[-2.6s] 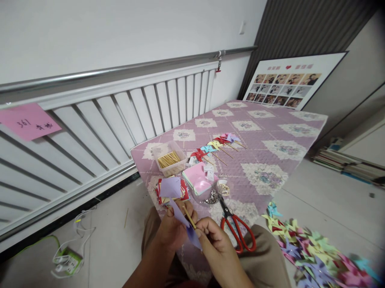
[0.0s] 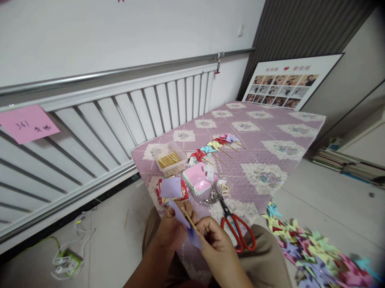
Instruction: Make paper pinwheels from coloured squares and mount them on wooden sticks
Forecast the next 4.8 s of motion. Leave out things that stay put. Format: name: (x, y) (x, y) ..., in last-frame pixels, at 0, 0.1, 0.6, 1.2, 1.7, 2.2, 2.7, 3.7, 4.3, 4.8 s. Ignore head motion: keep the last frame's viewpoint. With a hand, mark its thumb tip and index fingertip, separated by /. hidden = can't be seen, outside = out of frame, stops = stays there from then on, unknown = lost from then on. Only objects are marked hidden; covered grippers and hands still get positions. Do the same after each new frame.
purple paper pinwheel on wooden stick: (185, 222) (185, 222) (186, 222) (186, 222) (187, 221) (188, 221) (192, 215) (197, 206) stops
left hand: (184, 214)/(181, 218) (184, 214)/(181, 219) (183, 212)/(182, 217) (184, 216)/(182, 220) (185, 215)/(183, 218) (185, 215)/(185, 216) (192, 210)/(188, 213) (197, 203)/(196, 198) (193, 204)/(192, 201) (193, 204)/(192, 202)
right hand: (192, 228)/(198, 239) (192, 228)/(198, 239) (196, 226)/(195, 235) (195, 226)/(195, 235) (195, 228)/(196, 237) (195, 228)/(196, 235) (196, 225)/(199, 233) (200, 217)/(198, 220) (197, 219)/(198, 222) (196, 219)/(197, 223)

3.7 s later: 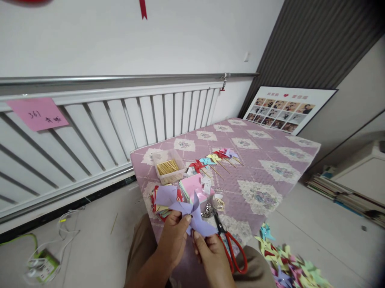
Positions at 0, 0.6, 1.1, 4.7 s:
purple paper pinwheel on wooden stick: (192, 218) (190, 216) (191, 217) (249, 182)
right hand: (194, 229)/(192, 233) (192, 231)/(191, 235) (190, 232)/(190, 236) (253, 204)/(251, 207)

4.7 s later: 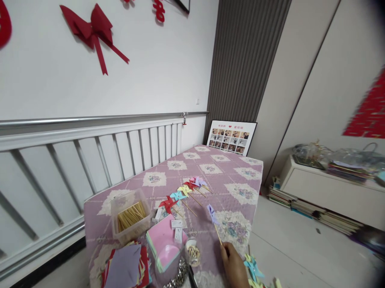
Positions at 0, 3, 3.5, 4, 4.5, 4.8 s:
purple paper pinwheel on wooden stick: (212, 215) (195, 190) (197, 189) (192, 189) stops
right hand: (220, 243)/(219, 247) (209, 200)/(207, 202) (210, 198)/(210, 199) (215, 219)/(213, 220) (206, 254)/(206, 251) outside/(165, 286)

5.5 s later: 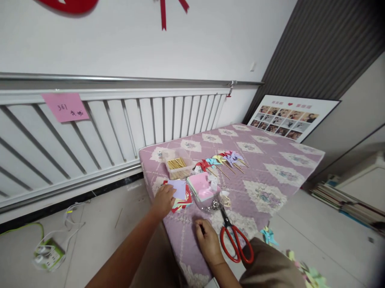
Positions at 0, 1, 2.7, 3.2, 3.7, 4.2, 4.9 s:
purple paper square: (178, 190) (177, 187) (199, 220) (191, 215) (191, 215) (192, 217) (193, 218)
red-handled scissors: (232, 233) (232, 233) (232, 233) (232, 233) (232, 233) (228, 232) (237, 254)
left hand: (172, 197)/(176, 191) (172, 189)/(172, 192) unknown
right hand: (198, 225)/(195, 226) (199, 225)/(195, 227) (207, 222)/(203, 217) (203, 247)/(200, 248) (208, 219)/(204, 219) (230, 241)/(232, 239) (243, 270)/(244, 275)

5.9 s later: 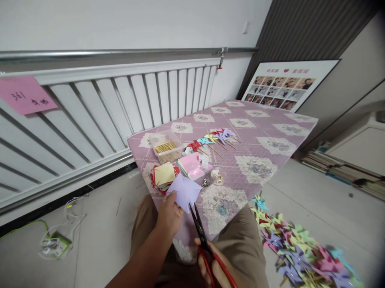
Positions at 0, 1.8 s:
purple paper square: (184, 192) (191, 197)
left hand: (177, 191)/(175, 188) (184, 197)/(181, 199)
right hand: (204, 256)/(199, 245) (204, 251)/(196, 236)

